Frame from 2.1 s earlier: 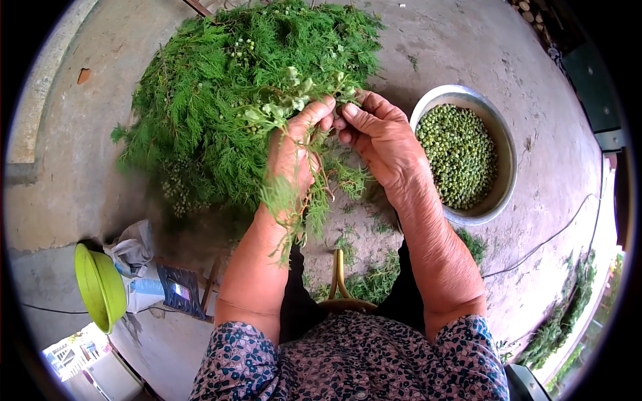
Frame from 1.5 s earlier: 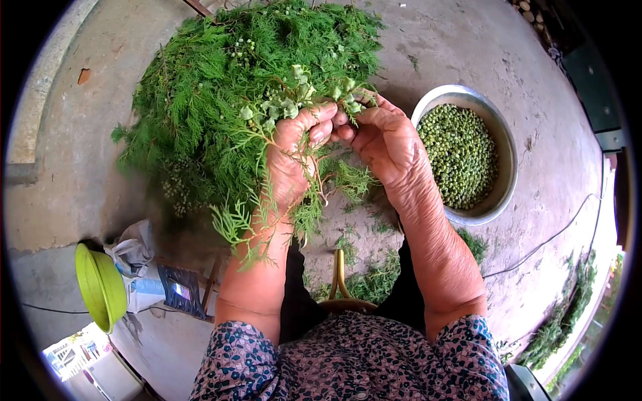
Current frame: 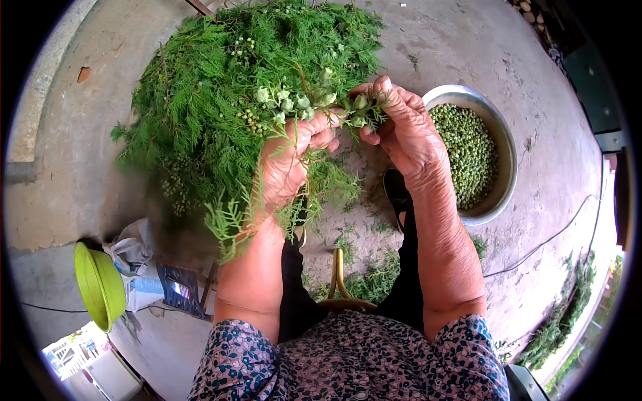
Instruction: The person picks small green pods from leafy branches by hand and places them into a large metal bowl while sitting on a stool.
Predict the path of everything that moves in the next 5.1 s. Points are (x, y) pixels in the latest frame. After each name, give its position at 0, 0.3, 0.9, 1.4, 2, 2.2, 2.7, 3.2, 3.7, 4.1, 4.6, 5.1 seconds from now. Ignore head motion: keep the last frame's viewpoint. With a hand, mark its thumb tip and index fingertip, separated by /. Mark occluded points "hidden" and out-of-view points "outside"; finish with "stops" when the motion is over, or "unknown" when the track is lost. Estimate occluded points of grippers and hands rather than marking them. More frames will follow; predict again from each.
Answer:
leafy cypress sprig with green pods: (301, 122) (303, 122) (306, 121) (311, 122) (310, 127) (312, 130) (299, 126) (302, 122) (309, 127) (320, 137) (316, 132) (307, 128)
handful of small green pods: hidden hidden hidden hidden (402, 105) hidden hidden hidden hidden hidden hidden (379, 122)
left hand: (322, 115)/(343, 120) (329, 114)/(345, 118) (327, 127)/(338, 118) (333, 121)/(335, 109) (328, 127)/(337, 125) (331, 123)/(337, 114) (320, 99)/(330, 107) (331, 109)/(331, 109) (329, 125)/(333, 113) (336, 139)/(333, 116) (343, 127)/(340, 113) (337, 114)/(341, 109)
right hand: (376, 84)/(359, 93) (377, 82)/(361, 94) (402, 72)/(389, 78) (363, 101)/(361, 97) (407, 73)/(401, 80) (368, 98)/(365, 99) (375, 97)/(363, 82) (358, 105)/(356, 82) (370, 94)/(364, 84) (361, 106)/(357, 86) (385, 83)/(378, 85) (372, 94)/(365, 102)

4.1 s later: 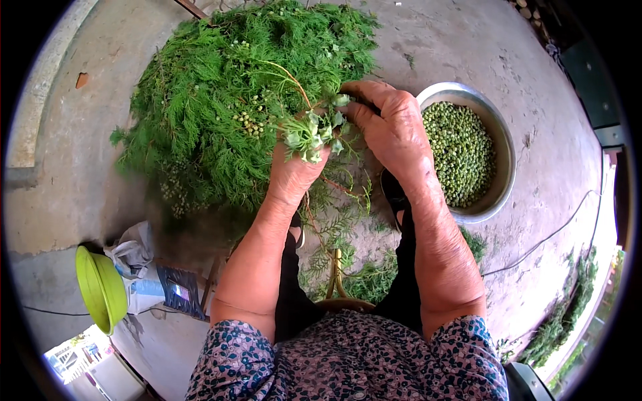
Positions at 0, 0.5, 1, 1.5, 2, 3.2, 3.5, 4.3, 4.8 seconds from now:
leafy cypress sprig with green pods: (311, 138) (307, 134) (297, 130) (297, 131) (292, 133) (309, 127) (304, 121) (304, 119) (292, 121)
left hand: (328, 139)/(325, 116) (333, 128)/(331, 114) (326, 115)/(331, 110) (329, 115)/(329, 118) (321, 110)/(320, 117) (326, 122)/(330, 109) (326, 114)/(335, 111) (322, 118)/(327, 108) (309, 109)/(314, 107)
right hand: (350, 106)/(346, 86) (373, 82)/(366, 84) (361, 93)/(354, 102) (347, 104)/(341, 104) (346, 102)/(337, 103) (529, 117)/(509, 121) (490, 89)/(485, 83) (362, 84)/(361, 79) (334, 106)/(332, 93)

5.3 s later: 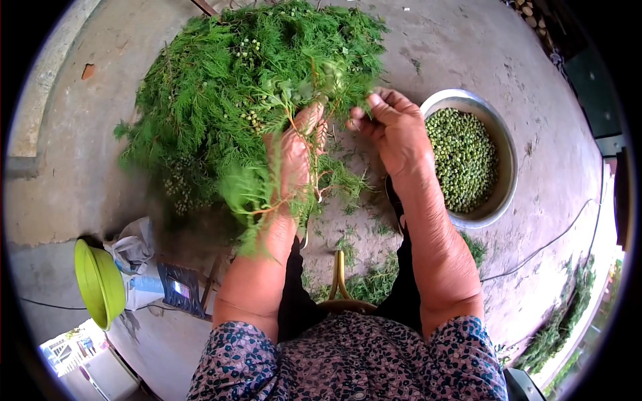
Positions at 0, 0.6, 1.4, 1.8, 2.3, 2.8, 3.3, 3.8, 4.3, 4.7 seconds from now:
leafy cypress sprig with green pods: (299, 125) (314, 119) (292, 129) (294, 128) (317, 121) (315, 122) (312, 117) (316, 122) (288, 128) (297, 119)
left hand: (316, 109)/(323, 104) (327, 114)/(325, 106) (302, 103)/(317, 95) (315, 106)/(332, 106) (329, 116)/(327, 108) (328, 113)/(328, 113) (324, 114)/(325, 112) (336, 123)/(336, 121) (290, 106)/(304, 97) (317, 110)/(319, 104)
right hand: (371, 94)/(365, 91) (387, 82)/(374, 77) (344, 111)/(343, 99) (372, 86)/(365, 86) (361, 96)/(360, 81) (346, 111)/(349, 93) (395, 73)/(389, 71) (349, 105)/(348, 92) (384, 84)/(368, 81) (377, 85)/(367, 84)

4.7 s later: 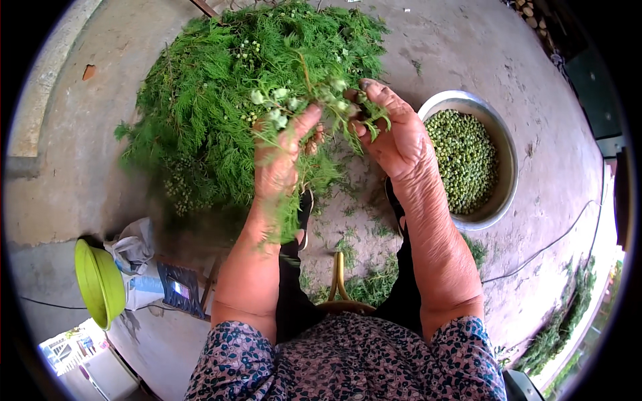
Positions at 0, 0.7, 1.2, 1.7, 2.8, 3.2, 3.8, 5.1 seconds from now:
leafy cypress sprig with green pods: (299, 120) (317, 125) (310, 125) (321, 130) (319, 132) (331, 128) (333, 125) (339, 145)
handful of small green pods: hidden hidden hidden hidden (410, 100) (486, 117) hidden hidden
left hand: (318, 111)/(321, 105) (333, 120)/(332, 117) (326, 123)/(324, 123) (330, 142)/(333, 129) (333, 135)/(329, 124) (336, 128)/(337, 124) (339, 126)/(328, 123) (343, 146)/(346, 133)
right hand: (379, 87)/(368, 86) (352, 104)/(347, 97) (368, 102)/(359, 91) (394, 88)/(389, 86) (429, 85)/(412, 82) (523, 121)/(499, 116) (399, 100)/(393, 92) (359, 122)/(352, 120)

